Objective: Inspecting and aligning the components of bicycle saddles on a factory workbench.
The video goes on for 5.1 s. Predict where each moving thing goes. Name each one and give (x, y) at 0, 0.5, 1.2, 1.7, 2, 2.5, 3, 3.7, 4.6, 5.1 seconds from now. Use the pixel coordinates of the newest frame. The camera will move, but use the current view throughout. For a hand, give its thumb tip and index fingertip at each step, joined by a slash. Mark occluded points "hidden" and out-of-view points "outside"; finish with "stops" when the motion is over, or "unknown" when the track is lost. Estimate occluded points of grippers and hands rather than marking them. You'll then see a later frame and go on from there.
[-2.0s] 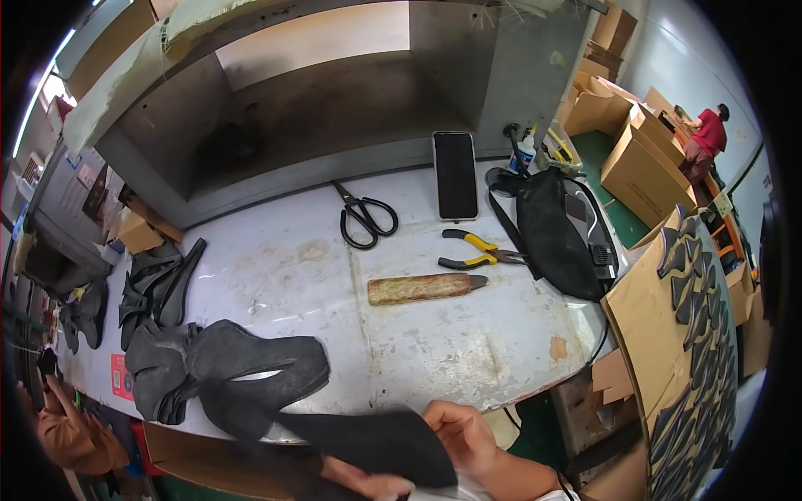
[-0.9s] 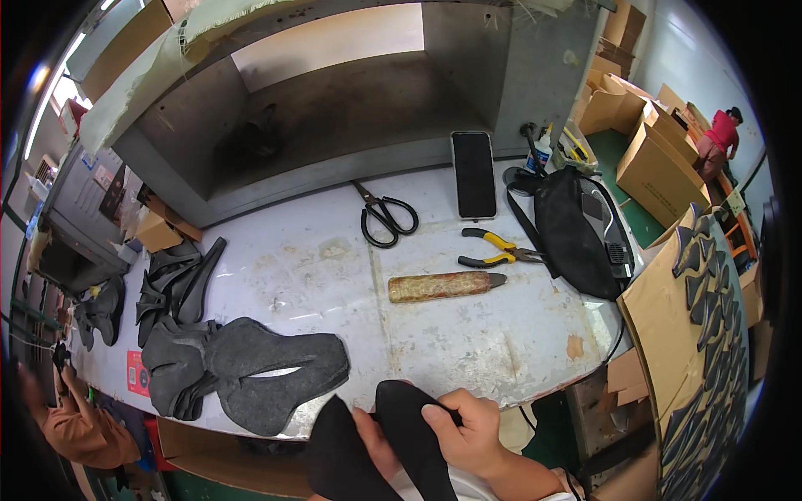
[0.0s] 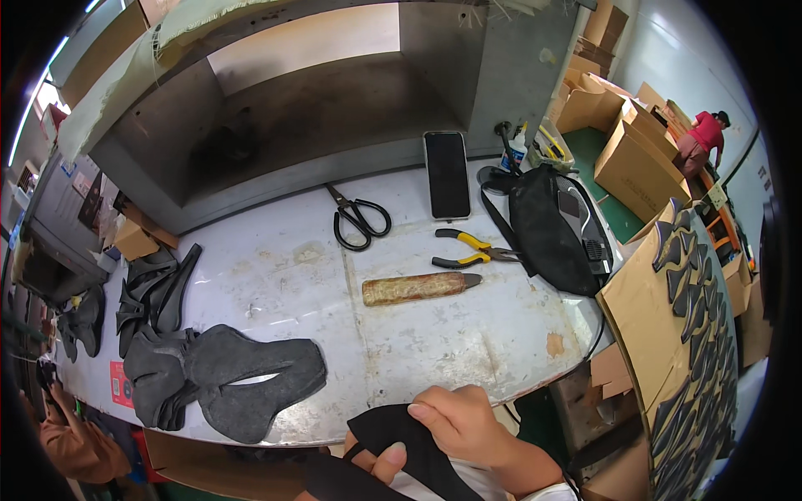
black covered split saddle piece: (395, 461) (373, 447) (393, 397) (309, 398) (316, 416) (329, 390) (420, 458) (413, 456) (314, 307) (330, 103)
left hand: (408, 462)/(425, 436) (397, 463)/(413, 429) (413, 481)/(435, 440) (384, 435)/(360, 400) (395, 447)/(391, 428) (378, 442)/(370, 400) (401, 424)/(399, 432) (406, 415)/(409, 411) (306, 297)/(290, 281) (254, 165)/(237, 151)
right hand: (414, 407)/(420, 413) (422, 451)/(413, 462) (433, 443)/(435, 442) (420, 442)/(428, 427) (417, 444)/(432, 434) (438, 450)/(452, 408) (416, 419)/(426, 385) (430, 406)/(436, 406) (502, 372)/(489, 378) (491, 378)/(487, 382)

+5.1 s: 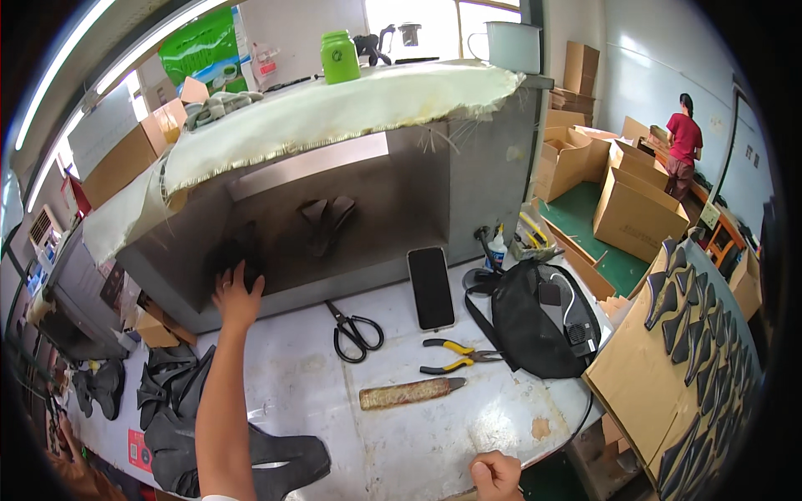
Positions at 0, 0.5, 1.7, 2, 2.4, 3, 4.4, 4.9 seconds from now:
black covered split saddle piece: (238, 254) (251, 337) outside outside outside outside outside outside
left hand: (261, 283)/(246, 268) (251, 361)/(227, 360) outside outside outside/(388, 498) outside/(387, 492) outside/(386, 493) outside
right hand: (475, 464)/(472, 467) (472, 462)/(471, 467) (407, 496)/outside outside outside outside outside outside

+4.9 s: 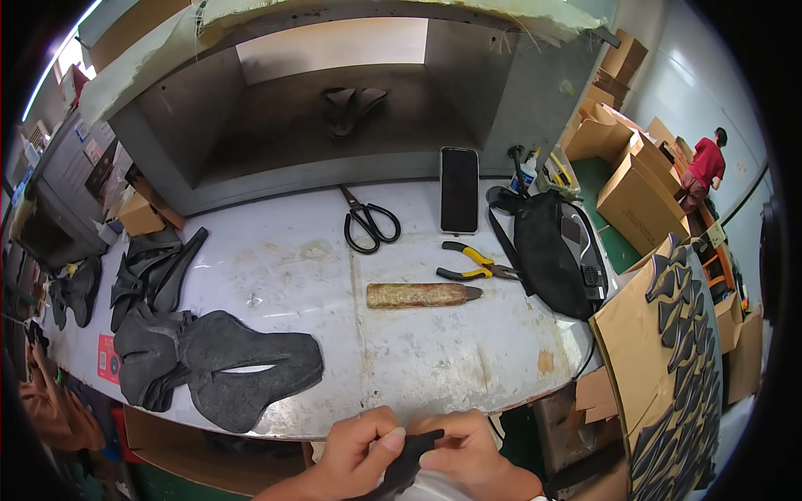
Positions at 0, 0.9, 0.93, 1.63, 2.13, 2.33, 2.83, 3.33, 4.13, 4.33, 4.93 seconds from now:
black covered split saddle piece: (403, 463) (384, 445) (380, 445) (386, 408) (376, 393) (326, 407) (350, 438) (358, 453) (381, 446) (360, 441) (374, 430)
left hand: (397, 433)/(395, 442) (387, 440)/(389, 443) (379, 434)/(382, 439) (396, 441)/(402, 425) (414, 459)/(415, 455) (398, 446)/(397, 438) (372, 441)/(382, 441) (395, 468)/(401, 462) (389, 424)/(401, 420) (385, 423)/(397, 419) (387, 402)/(418, 417)
right hand: (417, 459)/(408, 444) (422, 426)/(421, 398) (422, 438)/(419, 412) (420, 439)/(400, 413) (420, 416)/(410, 387) (438, 402)/(469, 363) (402, 438)/(410, 423) (410, 438)/(413, 459) (420, 418)/(422, 434) (421, 425)/(428, 440) (432, 414)/(413, 433)

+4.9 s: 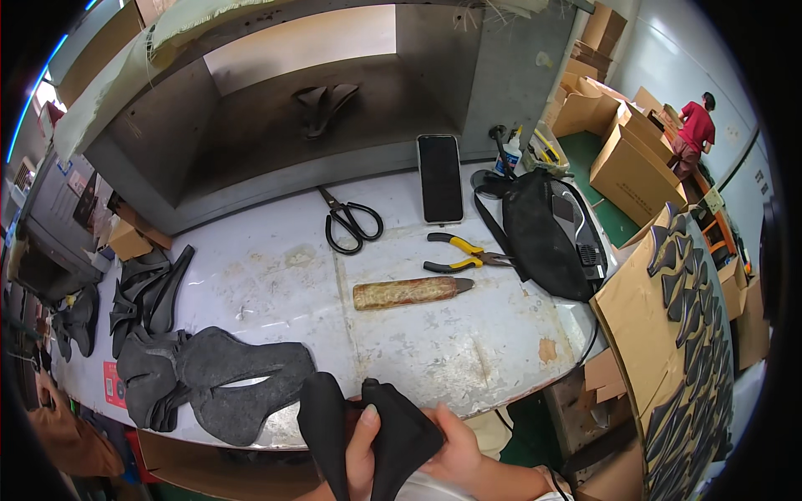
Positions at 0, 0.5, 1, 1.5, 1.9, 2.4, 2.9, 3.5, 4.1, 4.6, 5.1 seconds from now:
black covered split saddle piece: (370, 436) (409, 437) (411, 431) (465, 413) (445, 426) (418, 460) (415, 450) (426, 422) (428, 404) (467, 410) (346, 353)
left hand: (380, 408)/(414, 420) (324, 409)/(356, 402) (376, 426)/(373, 432) (401, 436)/(392, 445) (387, 427)/(390, 438) (374, 431)/(391, 448) (382, 426)/(390, 441) (391, 427)/(399, 439) (434, 447)/(423, 404) (381, 412)/(402, 418) (318, 415)/(371, 436)
right hand: (429, 415)/(411, 435) (475, 411)/(464, 428) (412, 458)/(418, 412) (409, 459)/(422, 415) (415, 456)/(416, 425) (414, 456)/(408, 393) (414, 454)/(420, 387) (429, 426)/(456, 361) (437, 389)/(447, 347) (554, 356)/(499, 375) (398, 466)/(398, 423)

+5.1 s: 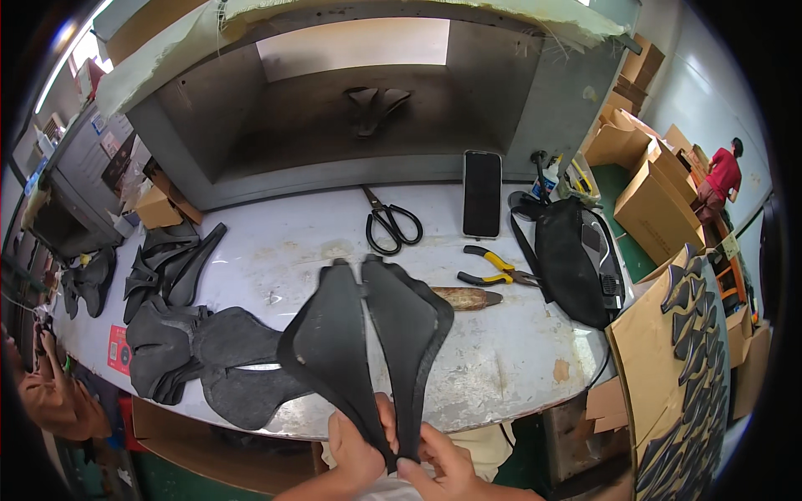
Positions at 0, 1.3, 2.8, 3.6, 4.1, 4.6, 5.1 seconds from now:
black covered split saddle piece: (370, 351) (659, 457) hidden hidden hidden hidden hidden
glossy black split saddle shell: hidden hidden (334, 395) (410, 402) (410, 402) (410, 402) (382, 397)
left hand: (343, 407)/(390, 432) (421, 404)/(416, 422) (385, 431)/(394, 442) (334, 397)/(327, 382) (332, 420)/(328, 413) (341, 408)/(339, 401) (313, 385)/(306, 378)
right hand: (412, 465)/(420, 422) (670, 456)/(677, 456) (554, 491)/(549, 465) unknown

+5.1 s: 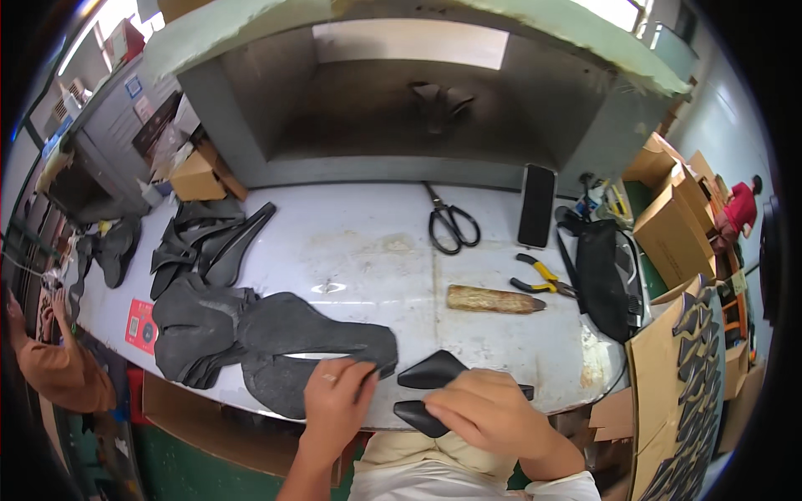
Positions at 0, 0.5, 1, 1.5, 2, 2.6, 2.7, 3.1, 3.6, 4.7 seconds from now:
glossy black split saddle shell: (439, 391) (444, 392) (469, 384) (471, 386) (470, 386) (461, 388) (463, 390) (458, 379) (472, 371) hidden
dark slotted saddle cover sheet: (307, 351) (310, 351) (313, 349) (310, 350) (261, 351) (288, 469) (348, 465) (449, 456) (510, 455) (461, 392)
left hand: (371, 377)/(367, 370) (376, 385)/(372, 383) (373, 365)/(374, 361) (374, 365)/(375, 360) (221, 370)/(226, 363) (271, 466)/(270, 462) (335, 474)/(331, 471) (474, 474)/(475, 465) (466, 458)/(474, 421) (432, 423)/(425, 356)
right hand: (443, 413)/(440, 400) (416, 405)/(413, 385) (423, 402)/(425, 383) (399, 401)/(396, 383) (398, 398)/(397, 385) (486, 420)/(492, 383) (507, 422)/(515, 380) (508, 418)/(523, 379) (595, 460)/(590, 454) (528, 407)/(535, 413)

